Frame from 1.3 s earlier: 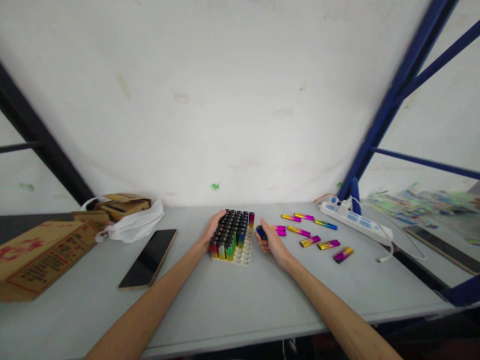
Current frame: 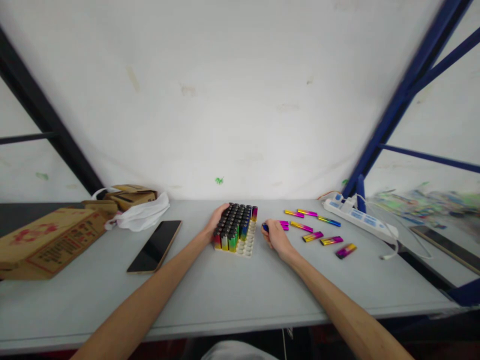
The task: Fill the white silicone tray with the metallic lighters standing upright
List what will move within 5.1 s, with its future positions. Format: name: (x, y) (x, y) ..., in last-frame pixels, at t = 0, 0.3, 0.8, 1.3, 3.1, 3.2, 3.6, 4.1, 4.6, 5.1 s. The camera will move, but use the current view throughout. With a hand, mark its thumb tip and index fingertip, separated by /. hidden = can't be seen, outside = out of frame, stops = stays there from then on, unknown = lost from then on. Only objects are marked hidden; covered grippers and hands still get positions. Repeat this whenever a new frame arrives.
blue and gold metallic lighter: (265, 228) (263, 226) (255, 229) (244, 235) stops
blue and gold metallic lighter: (329, 221) (329, 221) (329, 221) (329, 221) (264, 226) (263, 226) (265, 228) (264, 227) (264, 229) (258, 237)
right hand: (265, 220)/(267, 235) (263, 214)/(257, 228) (250, 229)/(256, 235) (240, 237)/(250, 236) (261, 214)/(257, 225) (259, 215)/(260, 230) (256, 227)/(266, 238) (252, 224)/(262, 238) (254, 227)/(263, 237) (251, 230)/(254, 238)

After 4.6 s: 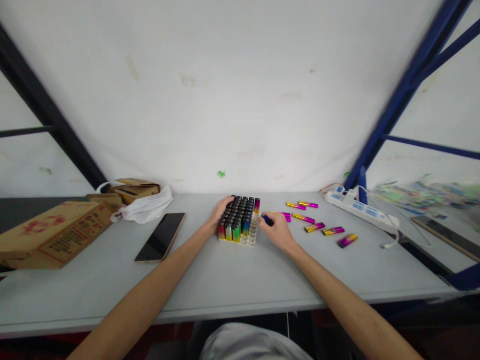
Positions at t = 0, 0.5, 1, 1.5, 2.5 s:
blue and gold metallic lighter: (268, 220) (261, 227) (249, 230) (246, 231) (245, 232)
pink and gold metallic lighter: (287, 215) (287, 215) (287, 215) (287, 215) (277, 208)
right hand: (258, 218)/(267, 228) (255, 221)/(258, 228) (248, 232)/(253, 234) (246, 233)/(254, 232) (276, 210)/(274, 208)

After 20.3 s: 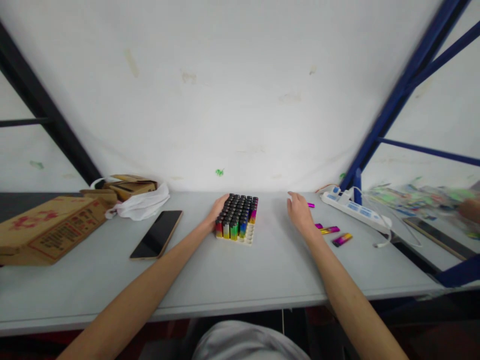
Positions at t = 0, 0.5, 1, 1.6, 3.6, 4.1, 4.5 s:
pink and gold metallic lighter: (309, 205) (289, 204) (272, 207) (271, 210) (256, 215) (253, 219) (252, 220)
right hand: (289, 201)/(286, 196) (290, 204)/(288, 204) (270, 202)/(269, 209) (270, 200)/(271, 216) (255, 217)/(256, 219) (251, 219)/(254, 221) (294, 204)/(295, 210)

